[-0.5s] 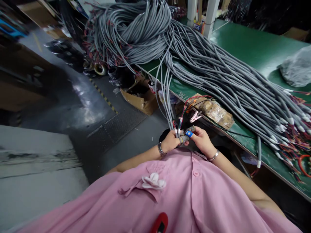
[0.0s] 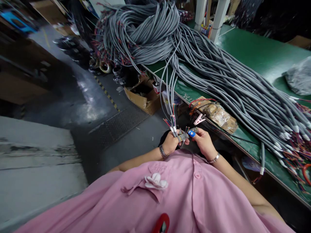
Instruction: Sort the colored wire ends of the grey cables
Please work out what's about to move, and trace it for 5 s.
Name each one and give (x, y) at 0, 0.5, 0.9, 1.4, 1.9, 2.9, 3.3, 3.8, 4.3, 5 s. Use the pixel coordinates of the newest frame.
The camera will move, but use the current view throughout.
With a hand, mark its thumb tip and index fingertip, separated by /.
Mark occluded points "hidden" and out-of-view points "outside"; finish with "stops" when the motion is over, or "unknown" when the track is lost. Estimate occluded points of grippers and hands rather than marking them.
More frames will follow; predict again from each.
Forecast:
bunch of grey cables with colored wire ends: (172, 118) (172, 118) (172, 117) (172, 117) (172, 115) (177, 111) stops
left hand: (187, 134)/(187, 138) (189, 136)/(188, 139) (187, 134)/(187, 138) (187, 134)/(186, 136) (187, 133)/(186, 136) (193, 130)/(193, 134) (193, 133)/(191, 136) (194, 128)/(193, 133) (194, 129)/(193, 133) (193, 129)/(190, 134)
right hand: (190, 132)/(191, 135) (189, 132)/(189, 135) (189, 131)/(190, 134) (191, 132)/(191, 134) (199, 130)/(194, 132) (207, 115)/(198, 118) (211, 117)/(198, 121) (206, 119)/(201, 124) (206, 115)/(200, 119) (207, 117)/(199, 121)

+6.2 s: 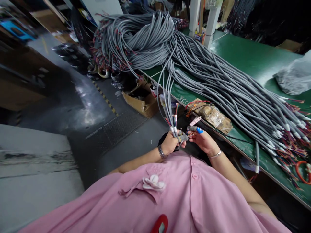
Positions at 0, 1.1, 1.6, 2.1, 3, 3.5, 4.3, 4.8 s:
left hand: (187, 136)/(185, 140) (190, 141)/(186, 144) (189, 138)/(187, 141) (190, 142)/(187, 143) (191, 137)/(188, 140) (191, 133)/(190, 136) (190, 140)/(185, 142) (190, 142)/(185, 145)
right hand: (197, 130)/(191, 130) (187, 135)/(189, 131) (200, 124)/(194, 127) (192, 132)/(190, 129) (202, 120)/(195, 124) (201, 117)/(193, 121) (200, 125)/(192, 132) (193, 142)/(190, 138)

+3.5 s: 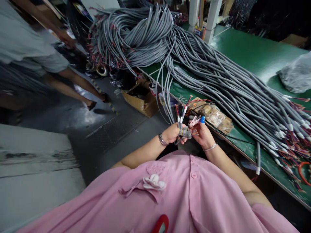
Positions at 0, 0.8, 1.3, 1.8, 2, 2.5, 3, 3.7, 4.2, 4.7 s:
bunch of grey cables with colored wire ends: (172, 114) (170, 118) (169, 121) (168, 121) (168, 122) (170, 120) (168, 121) stops
left hand: (191, 134)/(189, 137) (189, 141)/(184, 143) (189, 143)/(184, 146) (189, 147)/(186, 149) (188, 148)/(186, 150) (186, 137)/(184, 141) (183, 138)/(182, 141) (179, 134)/(180, 136) (183, 138)/(181, 141) (181, 136)/(181, 140)
right hand: (201, 117)/(192, 121) (199, 126)/(191, 132) (192, 143)/(189, 139) (186, 138)/(188, 140) (183, 140)/(185, 142) (189, 139)/(188, 137) (183, 133)/(184, 136) (187, 131)/(187, 133) (182, 135)/(186, 136) (184, 135)/(184, 135)

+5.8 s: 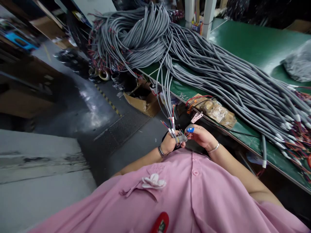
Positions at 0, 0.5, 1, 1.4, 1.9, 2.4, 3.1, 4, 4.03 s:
bunch of grey cables with colored wire ends: (170, 116) (170, 115) (172, 109) (172, 110) (173, 110) (172, 111) stops
left hand: (185, 137)/(184, 141) (186, 133)/(185, 136) (190, 126)/(191, 130) (189, 126)/(190, 130) (190, 128)/(189, 131) (189, 133)/(189, 135) (189, 128)/(189, 131) stops
right hand: (189, 129)/(189, 130) (205, 119)/(196, 126) (205, 112)/(194, 118) (203, 112)/(196, 118) (203, 111)/(197, 117) (205, 115)/(195, 119) stops

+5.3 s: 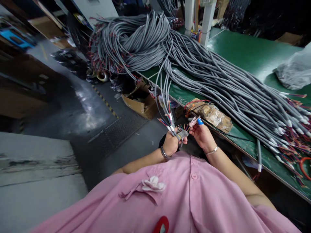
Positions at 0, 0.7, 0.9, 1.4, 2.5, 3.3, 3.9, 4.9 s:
left hand: (186, 132)/(185, 136) (186, 131)/(184, 135) (185, 133)/(183, 137) (188, 138)/(187, 141) (187, 135)/(184, 139) (186, 136)/(185, 141) (187, 134)/(184, 138) (188, 132)/(186, 136)
right hand: (200, 119)/(193, 122) (202, 119)/(192, 124) (194, 129)/(190, 131) (188, 133)/(188, 135) (191, 133)/(190, 133) (190, 133)/(190, 136) (203, 120)/(194, 125) (205, 118)/(193, 124)

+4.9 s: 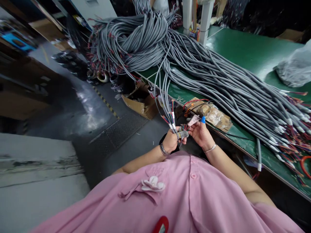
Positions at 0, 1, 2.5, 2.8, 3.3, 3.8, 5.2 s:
bunch of grey cables with colored wire ends: (170, 115) (170, 113) (169, 115) (168, 115) (169, 117) (165, 122) (161, 124)
left hand: (186, 132)/(185, 136) (187, 130)/(186, 133) (188, 130)/(184, 135) (186, 129)/(184, 134) (187, 136)/(188, 132) (190, 147)/(188, 140) (171, 148)/(173, 135)
right hand: (204, 117)/(192, 123) (200, 115)/(192, 119) (198, 118)/(193, 121) (201, 117)/(193, 122) (200, 124)/(195, 126) (179, 147)/(181, 139) (188, 141)/(188, 136)

